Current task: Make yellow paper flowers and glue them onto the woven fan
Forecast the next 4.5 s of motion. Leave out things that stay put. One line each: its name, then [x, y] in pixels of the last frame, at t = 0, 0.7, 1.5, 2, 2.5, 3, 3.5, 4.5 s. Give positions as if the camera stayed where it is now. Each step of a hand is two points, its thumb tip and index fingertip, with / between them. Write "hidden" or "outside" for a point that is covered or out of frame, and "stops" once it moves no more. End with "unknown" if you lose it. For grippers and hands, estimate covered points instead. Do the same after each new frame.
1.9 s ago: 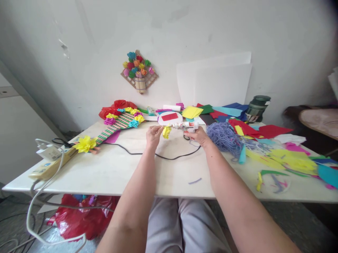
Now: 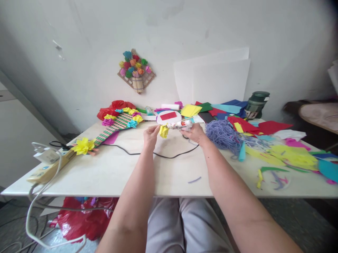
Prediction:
yellow paper flower: [164, 131] [159, 129] [156, 127] [162, 132] [167, 136] [167, 136] [168, 131] [164, 129]
white hot glue gun: [183, 125] [185, 123] [172, 137] stops
thin wooden stick: [170, 124] [168, 120] [165, 115] [171, 125] [171, 128] stops
left hand: [161, 126]/[161, 125] [155, 125]/[156, 125] [151, 125]/[152, 125] [158, 127]/[159, 127] [165, 130]/[165, 131] [162, 126]/[166, 129] [172, 135]/[166, 125] [165, 130]/[161, 123]
right hand: [180, 132]/[180, 128] [182, 129]/[182, 128] [177, 139]/[174, 132] [176, 131]/[176, 126] [175, 133]/[170, 128] [176, 133]/[169, 130] [177, 131]/[171, 127] [176, 131]/[174, 127]

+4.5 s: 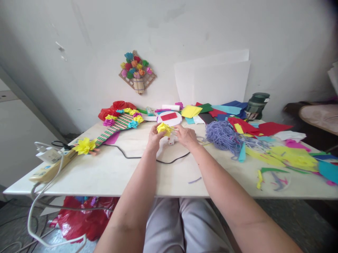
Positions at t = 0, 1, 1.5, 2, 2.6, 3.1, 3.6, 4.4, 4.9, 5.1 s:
yellow paper flower: [164, 129] [160, 128] [160, 128] [160, 129] [159, 129] [158, 130] [168, 134] [169, 136] [171, 139] [172, 139]
thin wooden stick: [173, 129] [170, 128] [170, 129] [171, 129] [171, 128] [172, 128] [176, 125] [181, 129] [175, 130] [175, 129]
left hand: [166, 131]/[161, 124] [162, 129]/[156, 122] [161, 130]/[156, 123] [162, 130]/[157, 123] [161, 130]/[156, 123] [159, 130]/[155, 125] [168, 135]/[167, 128] [169, 137]/[169, 129] [171, 140]/[172, 133] [170, 140]/[172, 133]

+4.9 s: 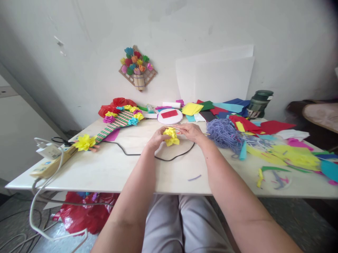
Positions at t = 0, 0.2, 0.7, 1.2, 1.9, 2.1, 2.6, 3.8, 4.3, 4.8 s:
left hand: [171, 137]/[172, 131] [170, 137]/[173, 130] [168, 131]/[170, 131] [167, 131]/[168, 132] [167, 131]/[168, 132] [166, 131]/[167, 132] [167, 128]/[168, 131] stops

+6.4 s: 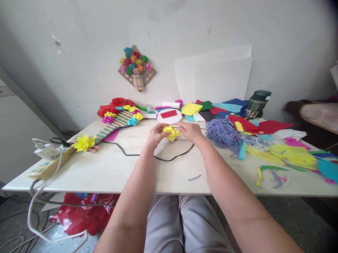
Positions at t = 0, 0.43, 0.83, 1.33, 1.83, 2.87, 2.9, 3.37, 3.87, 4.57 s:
yellow paper flower: [171, 133] [171, 133] [172, 133] [173, 135] [168, 131] [162, 129] [162, 129] [162, 129] [161, 129] [163, 131]
white hot glue gun: [178, 136] [178, 136] [178, 136] [178, 136] [178, 136] [181, 127] [181, 127] [185, 121] [196, 116] [182, 122]
thin wooden stick: [175, 125] [176, 126] [175, 125] [174, 126] [173, 124] [169, 118] [169, 118] [169, 118] [169, 119] [170, 123]
left hand: [171, 133]/[168, 126] [172, 133]/[169, 125] [171, 134]/[169, 125] [167, 126]/[169, 128] [162, 123]/[164, 128] [155, 122]/[157, 126] [154, 122]/[156, 126] [154, 123]/[157, 126] [153, 123]/[156, 127] [157, 124]/[158, 129]
right hand: [178, 128]/[175, 124] [178, 127]/[175, 126] [179, 128]/[172, 125] [179, 129]/[172, 127] [181, 124]/[180, 125] [186, 132]/[186, 130] [186, 131]/[186, 130] [185, 128]/[186, 127] [191, 122]/[191, 122] [178, 130]/[181, 129]

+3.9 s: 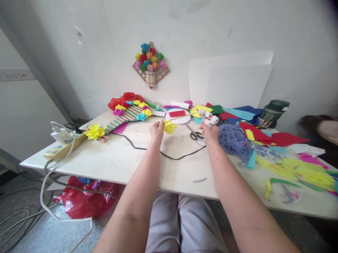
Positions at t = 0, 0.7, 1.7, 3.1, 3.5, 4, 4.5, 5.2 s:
yellow paper flower: [170, 127] [172, 130] [173, 131] [173, 130] [162, 124] [165, 123] [172, 128] [178, 132]
white hot glue gun: [209, 119] [194, 123] [190, 127] [192, 125] [191, 127] [184, 133] [188, 138] [188, 138]
thin wooden stick: [178, 118] [179, 123] [178, 126] [177, 123] [170, 110] [174, 108] [181, 120] [183, 127]
left hand: [162, 120]/[164, 125] [167, 122]/[167, 127] [169, 121]/[168, 128] [167, 122]/[168, 126] [153, 119]/[156, 123] [156, 116]/[159, 122] [167, 119]/[167, 124] [177, 126]/[177, 128]
right hand: [201, 124]/[200, 124] [187, 130]/[190, 129] [187, 133]/[187, 130] [188, 131]/[189, 129] [188, 133]/[189, 131] [185, 138]/[182, 132] [186, 132]/[184, 127] [184, 130]/[180, 127]

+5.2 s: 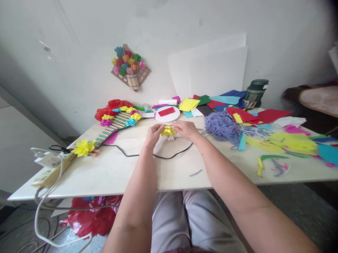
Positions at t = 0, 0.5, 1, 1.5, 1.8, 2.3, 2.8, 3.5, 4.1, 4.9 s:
thin wooden stick: [172, 124] [172, 124] [177, 124] [181, 125] [183, 125] [187, 124] [193, 122] [195, 121] [195, 122] [180, 121]
left hand: [165, 125]/[166, 127] [166, 124]/[167, 125] [169, 132]/[167, 122] [168, 131]/[167, 122] [167, 132]/[166, 123] [166, 131]/[165, 124] [164, 130]/[163, 124] [166, 131]/[163, 124] [165, 131]/[163, 125] [161, 127]/[156, 123]
right hand: [173, 127]/[170, 125] [172, 126]/[169, 124] [173, 125]/[169, 124] [173, 125]/[170, 125] [173, 125]/[172, 127] [173, 125]/[173, 126] [176, 124]/[176, 125] [178, 125]/[179, 128] stops

